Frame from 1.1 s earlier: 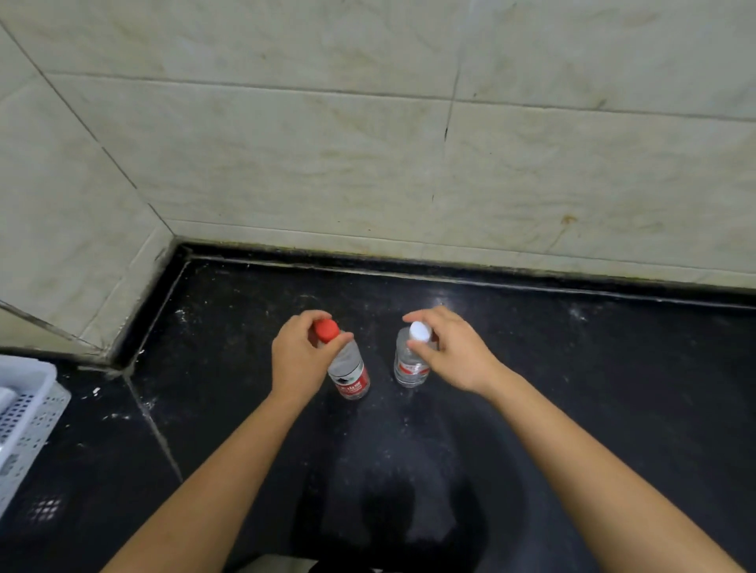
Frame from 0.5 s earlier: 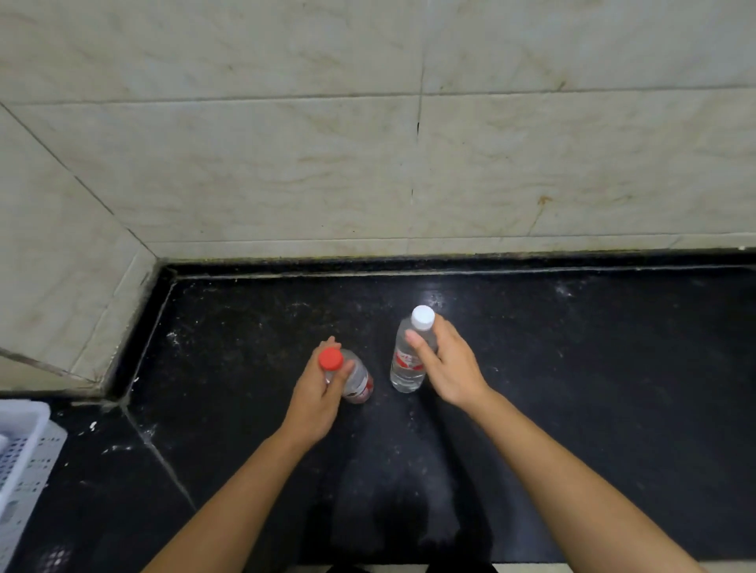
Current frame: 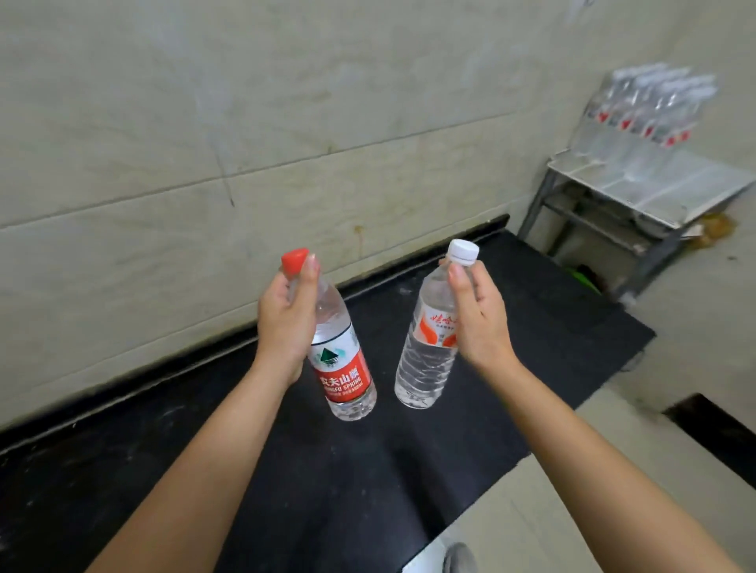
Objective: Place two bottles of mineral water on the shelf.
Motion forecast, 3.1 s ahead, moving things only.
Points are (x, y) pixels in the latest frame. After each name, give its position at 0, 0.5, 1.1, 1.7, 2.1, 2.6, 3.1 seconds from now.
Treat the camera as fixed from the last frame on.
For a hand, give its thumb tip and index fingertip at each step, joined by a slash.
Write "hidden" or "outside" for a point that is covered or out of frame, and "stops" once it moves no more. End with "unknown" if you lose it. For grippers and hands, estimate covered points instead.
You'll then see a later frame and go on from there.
red-capped water bottle: (334, 345) (660, 335) outside outside outside (745, 119) (729, 117)
white-capped water bottle: (433, 331) outside outside outside outside (749, 117) (739, 119)
left hand: (313, 257)/(325, 273) (686, 239)/(669, 252) outside outside outside (751, 97)/(732, 89) (735, 92)/(723, 81)
right hand: (451, 265)/(438, 278) outside outside outside outside (745, 95)/(739, 97) (739, 92)/(723, 93)

